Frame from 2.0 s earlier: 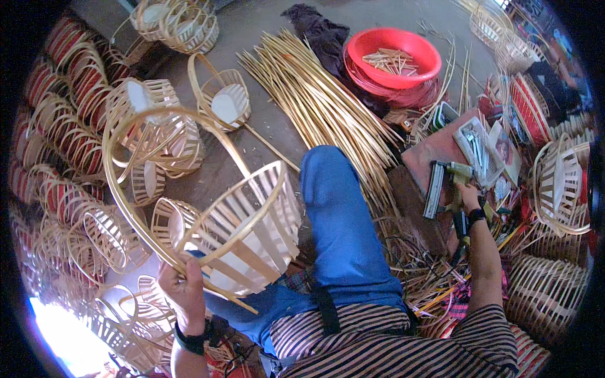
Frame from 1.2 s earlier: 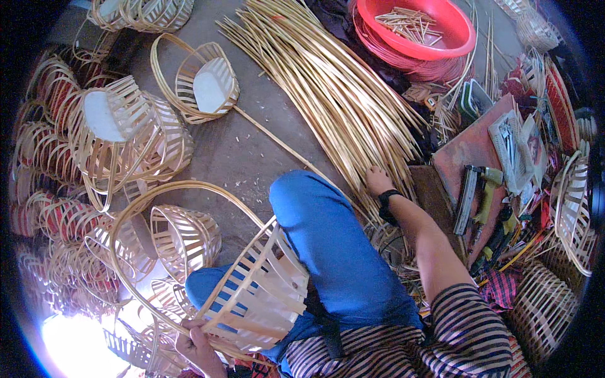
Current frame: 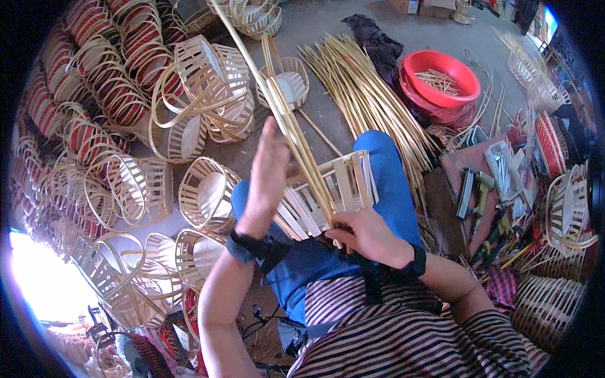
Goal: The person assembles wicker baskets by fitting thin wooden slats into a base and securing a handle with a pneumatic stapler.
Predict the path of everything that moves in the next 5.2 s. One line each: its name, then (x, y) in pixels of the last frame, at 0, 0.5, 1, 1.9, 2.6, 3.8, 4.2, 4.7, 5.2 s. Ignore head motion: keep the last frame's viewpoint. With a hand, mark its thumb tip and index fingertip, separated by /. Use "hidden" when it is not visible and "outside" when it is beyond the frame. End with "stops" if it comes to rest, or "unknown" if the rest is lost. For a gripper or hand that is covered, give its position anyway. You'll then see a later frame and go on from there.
oval slatted basket with handle: (323, 194) (331, 187) (326, 175) (319, 184) (320, 184) (321, 180) (324, 183) (323, 182) (329, 197)
long thin bamboo strip: (272, 104) (289, 116) (271, 104) (292, 114) (305, 119) (298, 105) (305, 103) (302, 91) (308, 98)
yellow pneumatic stapler with black magazine: (495, 236) (495, 236) (495, 236) (506, 214) (383, 219) (373, 226) (362, 229) (360, 204) (376, 181)
left hand: (295, 136)/(302, 121) (292, 91)/(307, 105) (321, 183)/(313, 129) (337, 182)/(329, 128) (349, 176)/(339, 122) (321, 128)/(312, 103) (333, 127)/(319, 97) (316, 94)/(327, 111) (326, 112)/(337, 134)
right hand: (334, 227)/(343, 230) (330, 221)/(340, 227) (367, 200)/(372, 209) (500, 210)/(499, 209) (409, 231)/(399, 214) (406, 234)/(402, 219) (402, 239)/(396, 223) (410, 207)/(404, 182) (403, 187)/(396, 164)

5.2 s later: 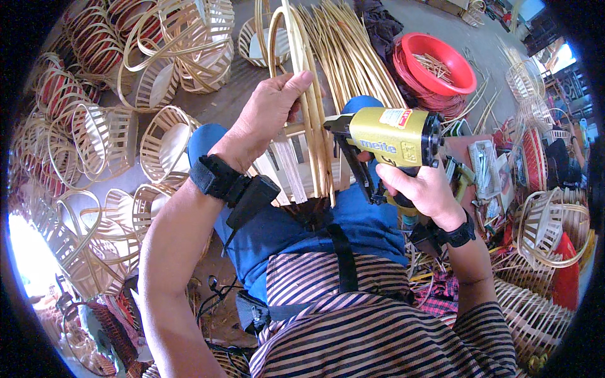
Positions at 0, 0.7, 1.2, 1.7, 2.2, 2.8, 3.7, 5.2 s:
oval slatted basket with handle: (302, 159) (305, 160) (295, 152) (255, 158) (314, 97) (346, 90) (365, 75) (305, 142)
long thin bamboo strip: (297, 47) (306, 50) (276, 38) (177, 35) (171, 36) (195, 69) (202, 99) outside
olive pneumatic nailer with silver magazine: (460, 178) (460, 178) (460, 178) (460, 178) (452, 179) (501, 150) (362, 120) hidden
yellow pneumatic stapler with black magazine: (386, 140) (376, 156) (438, 166) (476, 213) (469, 225) stops
left hand: (314, 65)/(322, 92) (325, 66)/(336, 90) (297, 71)/(284, 59) (202, 13)/(205, 4) (210, 31)/(204, 19) (253, 39)/(264, 11) (269, 64)/(252, 40) (330, 35)/(328, 27)
right hand: (387, 161)/(382, 134) (377, 178)/(375, 152) (415, 187)/(414, 169) (461, 225)/(479, 216) (447, 183)/(460, 180) (460, 156)/(457, 158) (332, 157)/(330, 127) (351, 59)/(345, 29)

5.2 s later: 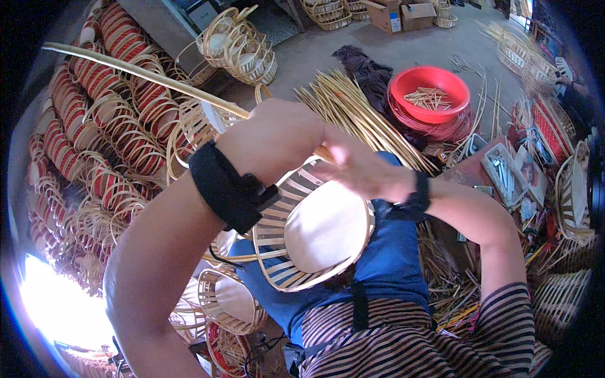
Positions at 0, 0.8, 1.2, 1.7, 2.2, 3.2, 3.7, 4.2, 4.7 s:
oval slatted basket with handle: (312, 225) (309, 229) (309, 227) (299, 235) (309, 234) (305, 234) stops
long thin bamboo strip: (255, 117) (226, 182) (233, 180) (221, 169) (254, 171) (268, 161) (273, 159) (278, 156) (257, 154)
olive pneumatic nailer with silver magazine: hidden (471, 194) (471, 194) (471, 194) (471, 194) (451, 172) (348, 192) (359, 183) (344, 182)
left hand: (305, 139)/(303, 132) (237, 180)/(226, 162) (242, 183)/(228, 151) (196, 199)/(188, 197) (240, 190)/(242, 159) (262, 171)/(263, 145) (271, 169)/(269, 142) (269, 168)/(269, 142) (241, 177)/(231, 152)
right hand: (325, 153)/(321, 122) (305, 162)/(321, 153) (298, 163)/(313, 140) (310, 135)/(324, 121) (335, 155)/(343, 125) (453, 179)/(454, 178) (375, 200)/(368, 179) (375, 197)/(371, 180) (368, 190)/(358, 168)

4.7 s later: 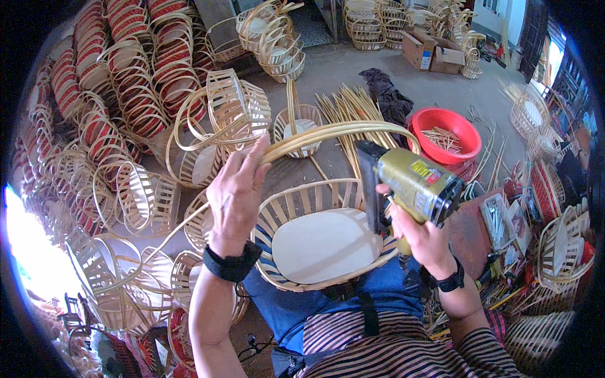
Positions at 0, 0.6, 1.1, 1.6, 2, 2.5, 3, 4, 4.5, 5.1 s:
oval slatted basket with handle: (321, 234) (315, 238) (317, 239) (333, 242) (326, 246) (327, 242) (324, 248) (331, 238) (346, 234) (349, 233)
long thin bamboo strip: (298, 140) (307, 143) (311, 143) (323, 135) (300, 141) (287, 146) (305, 134) (330, 122) (337, 116) (336, 112)
olive pneumatic nailer with silver magazine: (408, 186) (373, 198) (381, 198) (313, 236) (314, 251) (314, 251) (314, 251) (321, 244) (348, 211) (361, 204)
left hand: (272, 159)/(272, 129) (290, 160)/(289, 130) (297, 159)/(293, 127) (310, 152)/(286, 104) (295, 152)/(249, 106) (249, 185)/(238, 158) (270, 206)/(263, 191) (265, 203)/(268, 200) (308, 173)/(299, 171) (318, 164)/(305, 161)
right hand: (400, 202)/(395, 181) (369, 219)/(368, 206) (373, 221)/(370, 203) (328, 236)/(320, 219) (300, 225)/(284, 125) (283, 161)/(295, 134) (275, 214)/(253, 156) (346, 252)/(327, 226) (366, 226)/(362, 212) (387, 221)/(377, 199)

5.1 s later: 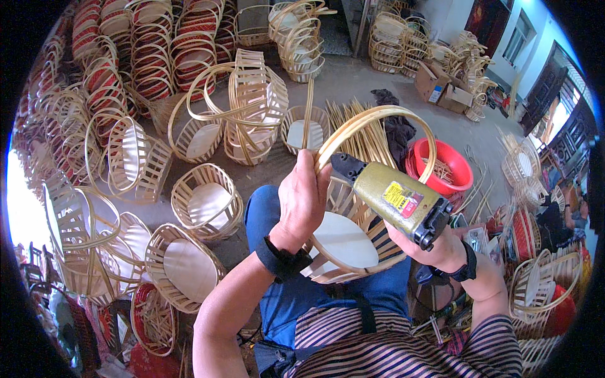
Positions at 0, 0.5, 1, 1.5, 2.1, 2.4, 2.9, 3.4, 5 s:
oval slatted basket with handle: (352, 232) (351, 233) (342, 230) (309, 222) (308, 224) (317, 232) (326, 222) (329, 227) (320, 224)
long thin bamboo strip: (364, 115) (367, 116) (362, 105) (338, 70) (299, 137) (311, 143) (328, 143) (334, 141) (312, 133)
olive pneumatic nailer with silver magazine: (392, 198) (393, 197) (425, 189) (444, 256) (448, 261) stops
yellow pneumatic stapler with black magazine: (456, 295) (456, 295) (456, 295) (456, 295) (460, 288) (457, 298) (458, 263) (397, 250) (456, 283)
left hand: (335, 160)/(323, 154) (336, 159)/(323, 152) (312, 156)/(304, 151) (238, 167)/(243, 179) (312, 185)/(292, 172) (331, 210)/(328, 175) (344, 231)/(353, 183) (354, 233)/(364, 183) (309, 216)/(299, 156)
right hand: (393, 224)/(391, 201) (397, 229)/(393, 193) (403, 230)/(404, 187) (448, 247)/(442, 249) (448, 290)/(457, 288) (451, 305)/(458, 303) (450, 281)/(447, 275) (391, 281)/(386, 265) (441, 300)/(460, 288)

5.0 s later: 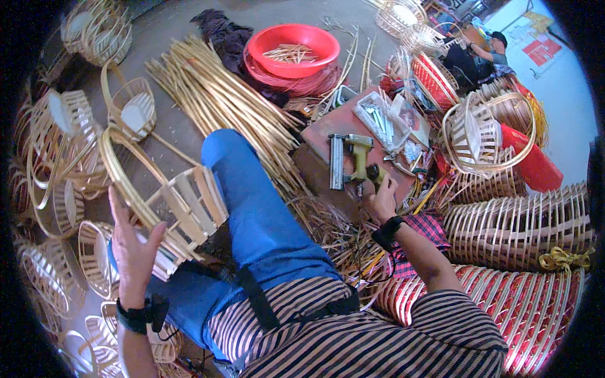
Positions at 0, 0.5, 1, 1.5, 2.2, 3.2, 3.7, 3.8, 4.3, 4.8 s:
oval slatted basket with handle: (180, 219) (172, 233) (177, 219) (177, 208) (179, 214) (174, 207) (118, 244) (124, 255) (130, 264) (132, 257)
long thin bamboo strip: (108, 146) (96, 159) (113, 139) (119, 138) (120, 134) (117, 130) hidden hidden hidden hidden
yellow pneumatic stapler with black magazine: (376, 180) (388, 202) (388, 202) (388, 202) (388, 202) (388, 202) (388, 202) (388, 202) hidden hidden
white-handled pruning shears: (405, 166) (400, 166) (426, 158) (305, 201) (242, 202) (248, 209) (239, 218) (229, 227) (196, 234) (223, 230)
left hand: (164, 221)/(115, 178) (152, 233)/(111, 192) (159, 186)/(121, 162) (179, 179)/(137, 138) (192, 193)/(166, 141) (162, 148)/(118, 136) (78, 291)/(79, 281) (90, 307)/(92, 296) (109, 324)/(112, 314) (105, 325)/(107, 316)
right hand: (378, 187)/(392, 165) (405, 168)/(412, 153) (418, 152)/(418, 138) (312, 193)/(291, 182) (270, 205)/(257, 189) (263, 211)/(263, 193) (259, 221)/(245, 222) (252, 226)/(238, 231) (219, 228)/(210, 245) (230, 245)/(246, 246)

